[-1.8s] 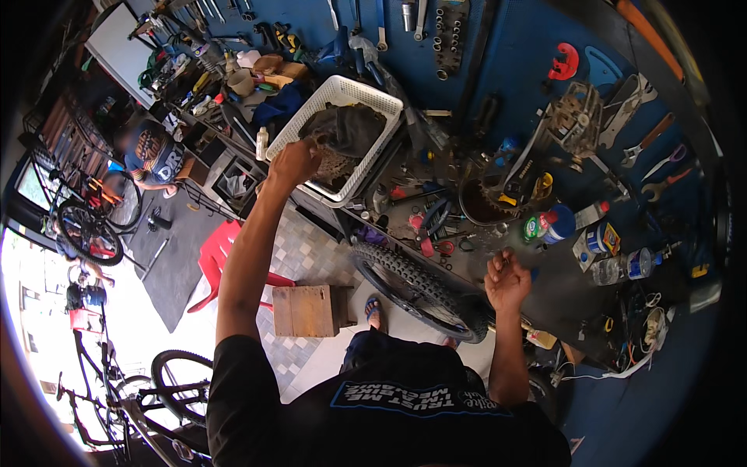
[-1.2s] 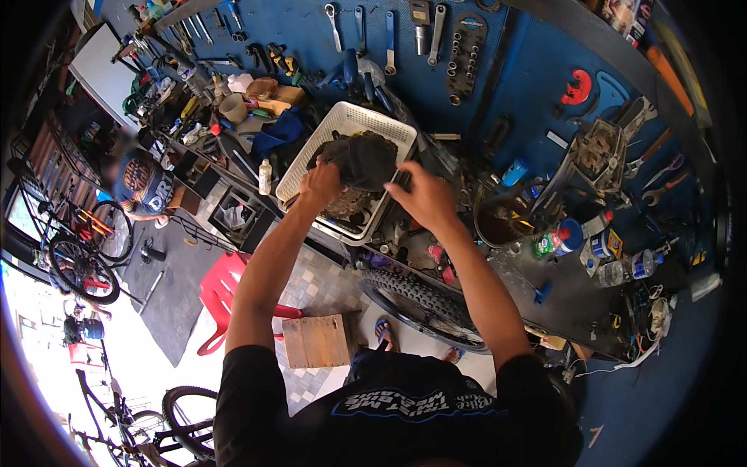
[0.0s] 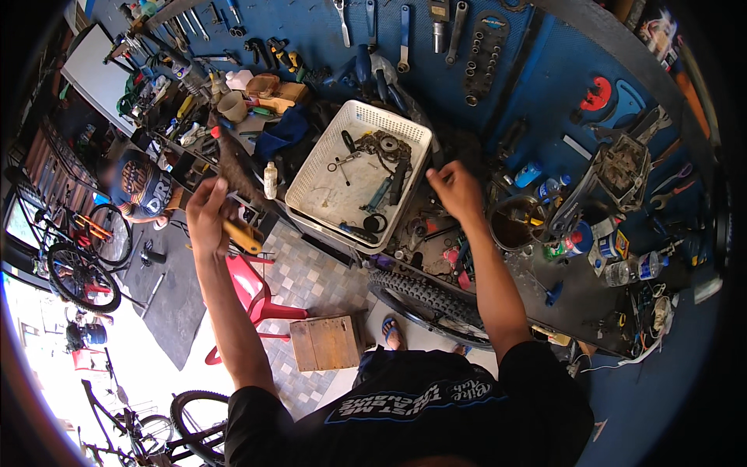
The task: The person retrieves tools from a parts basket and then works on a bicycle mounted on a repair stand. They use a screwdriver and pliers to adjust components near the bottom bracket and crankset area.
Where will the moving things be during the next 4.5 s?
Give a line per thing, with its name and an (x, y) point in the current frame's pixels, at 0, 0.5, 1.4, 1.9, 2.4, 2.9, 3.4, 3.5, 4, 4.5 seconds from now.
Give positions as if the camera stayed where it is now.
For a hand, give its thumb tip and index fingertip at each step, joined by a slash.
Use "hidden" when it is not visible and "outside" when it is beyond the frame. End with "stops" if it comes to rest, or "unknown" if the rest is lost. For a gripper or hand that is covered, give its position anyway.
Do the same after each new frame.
white plastic basket: (358, 174) (360, 174) (338, 160) (328, 140) (330, 143) (370, 161) (393, 164) (394, 161) (386, 182) (488, 307)
bicycle cassette: (239, 170) (237, 256) (268, 317) (267, 328) (262, 321) (274, 315) (283, 309) (283, 309) (300, 299) (355, 336)
yellow-handled tool: (243, 236) (268, 306) (306, 361) (293, 372) (281, 367) (284, 360) (288, 356) (287, 355) (297, 344) (336, 356)
pile of small metal parts and tools: (383, 166) (383, 166) (369, 165) (359, 148) hidden hidden hidden hidden hidden hidden
left hand: (222, 180)/(224, 181) (227, 280)/(229, 260) (258, 342)/(262, 317) (259, 349)/(257, 327) (250, 344)/(254, 320) (261, 332)/(263, 312) (267, 321)/(273, 310) (267, 322)/(273, 310) (282, 310)/(290, 294) (335, 323)/(346, 311)
right hand: (429, 174)/(444, 178) (361, 232)/(378, 220) (315, 227)/(318, 221) (294, 203)/(303, 197) (326, 203)/(330, 194) (386, 218)/(374, 233) (442, 210)/(425, 180) (448, 208)/(430, 177) (465, 231)/(433, 202) (539, 390)/(527, 352)

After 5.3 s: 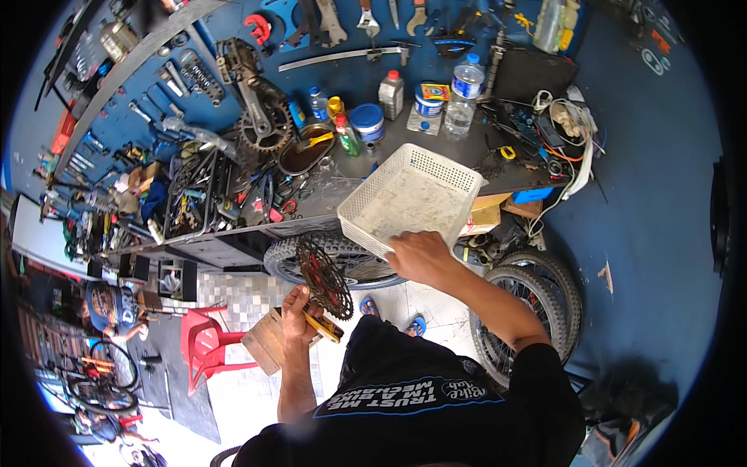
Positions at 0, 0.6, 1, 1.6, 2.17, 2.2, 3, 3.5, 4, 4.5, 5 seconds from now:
white plastic basket: (411, 203) (344, 185) (343, 185) (343, 185) (343, 185) (343, 185) (343, 185) (343, 185) (343, 185) (341, 192) (328, 293)
bicycle cassette: (323, 278) (273, 299) (274, 242) (234, 209) (201, 208) (197, 210) (188, 206) stops
yellow-handled tool: (322, 327) (287, 340) (252, 288) (221, 262) hidden hidden hidden (390, 280) (395, 302) (381, 270) (406, 366)
left hand: (304, 289)/(308, 289) (259, 313)/(261, 309) (260, 252)/(252, 249) (225, 215)/(218, 217) (192, 204)/(186, 209) (193, 205)/(185, 211) (294, 240)/(289, 238) (338, 249)/(347, 252) (360, 253)/(361, 258) (345, 238)/(352, 240) (350, 352)/(360, 347)
right hand: (391, 258)/(403, 251) (281, 213)/(295, 211) (324, 181)/(337, 183) (480, 171)/(490, 177) (422, 190)/(427, 188) (412, 187)/(416, 184) (438, 152)/(431, 146) (400, 277)/(390, 267) (423, 232)/(417, 227) (448, 149)/(444, 145) (369, 181)/(365, 175)

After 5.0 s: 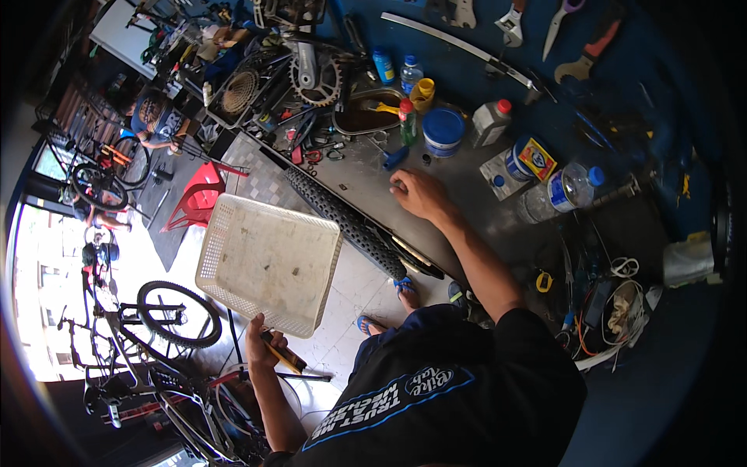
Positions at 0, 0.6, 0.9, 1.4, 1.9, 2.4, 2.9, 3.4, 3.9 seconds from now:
white plastic basket: (270, 264) (327, 228) (360, 191) stops
yellow-handled tool: (285, 356) (324, 326) (355, 283) (344, 326) (335, 430) outside (258, 462) stops
blue T-handle hex key: (394, 158) (423, 177) (498, 195) (333, 264) (213, 381) (222, 425) (238, 425) (243, 425) (238, 433)
left hand: (257, 314)/(271, 314) (314, 279)/(314, 279) (355, 231)/(355, 233) (300, 287)/(327, 290) (304, 424)/(315, 423) outside (238, 446)/(242, 446) (240, 438)/(245, 436) (239, 439)/(243, 437)
right hand: (394, 190)/(397, 181) (423, 185)/(417, 169) (493, 205)/(492, 190) (340, 273)/(330, 256) (220, 384)/(212, 374) (224, 422)/(222, 418) (243, 425)/(240, 420) (245, 426)/(243, 418) (243, 434)/(238, 426)

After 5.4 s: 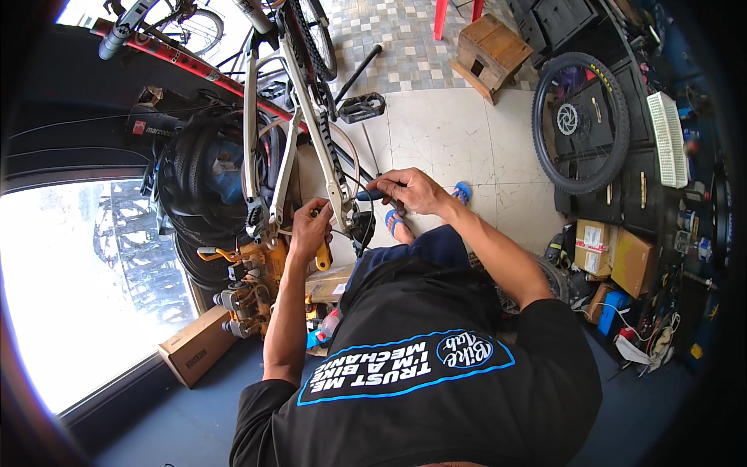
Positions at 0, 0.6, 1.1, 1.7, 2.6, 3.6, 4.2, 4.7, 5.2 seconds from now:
right hand: (376, 190)/(368, 186) (377, 205)/(370, 189) (380, 191)/(377, 177) (393, 207)/(376, 205) (385, 196)/(375, 183) (391, 192)/(379, 179) (394, 203)/(376, 200) (379, 182)/(374, 175) (368, 198)/(372, 188)

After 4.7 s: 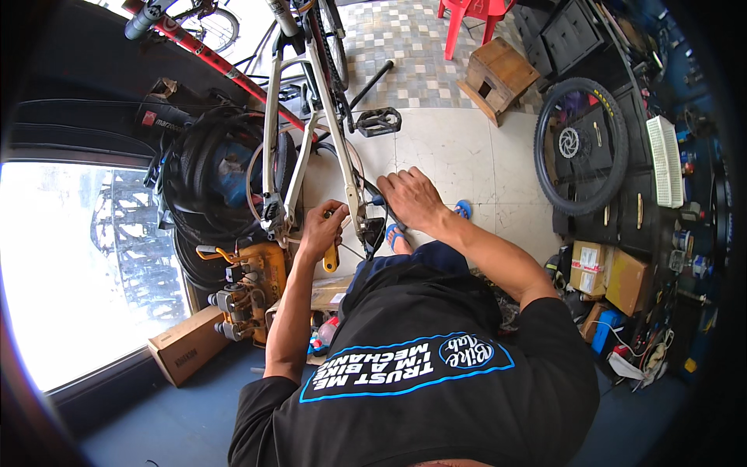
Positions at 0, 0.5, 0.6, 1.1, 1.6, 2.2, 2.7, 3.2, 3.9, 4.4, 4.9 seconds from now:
right hand: (391, 191)/(387, 184) (379, 206)/(383, 197) (371, 207)/(378, 205) (366, 203)/(374, 207) (369, 203)/(372, 201) (370, 205)/(373, 200) (367, 204)/(367, 197) (370, 207)/(372, 200) (373, 210)/(376, 205) (369, 204)/(372, 200) (368, 208)/(369, 194)

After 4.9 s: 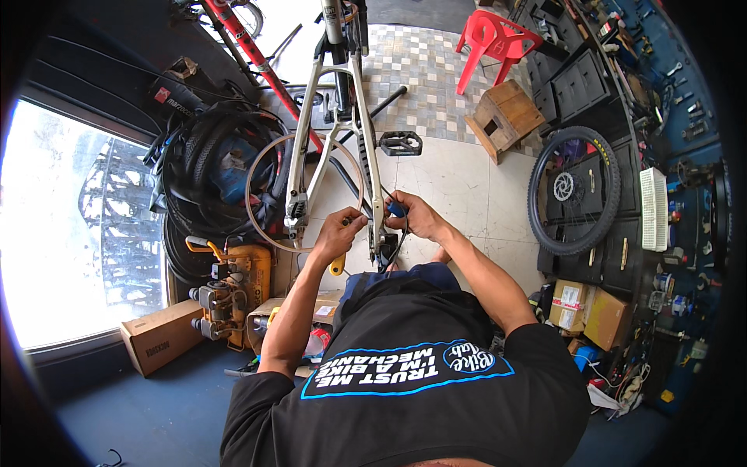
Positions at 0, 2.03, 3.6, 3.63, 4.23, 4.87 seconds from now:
yellow-handled tool: (337, 264) (337, 267) (341, 268) (341, 270) (337, 277) (450, 279)
blue T-handle hex key: (397, 209) (395, 214) (418, 215) (422, 215) (455, 220) (556, 247)
left hand: (366, 218)/(364, 223) (367, 223)/(364, 228) (368, 224)/(366, 228) (368, 224)/(366, 227) (357, 227)/(357, 235) (475, 243)/(466, 249)
right hand: (381, 223)/(383, 210) (385, 228)/(385, 220) (406, 222)/(410, 219) (411, 223)/(414, 220) (444, 224)/(447, 224) (547, 244)/(550, 242)

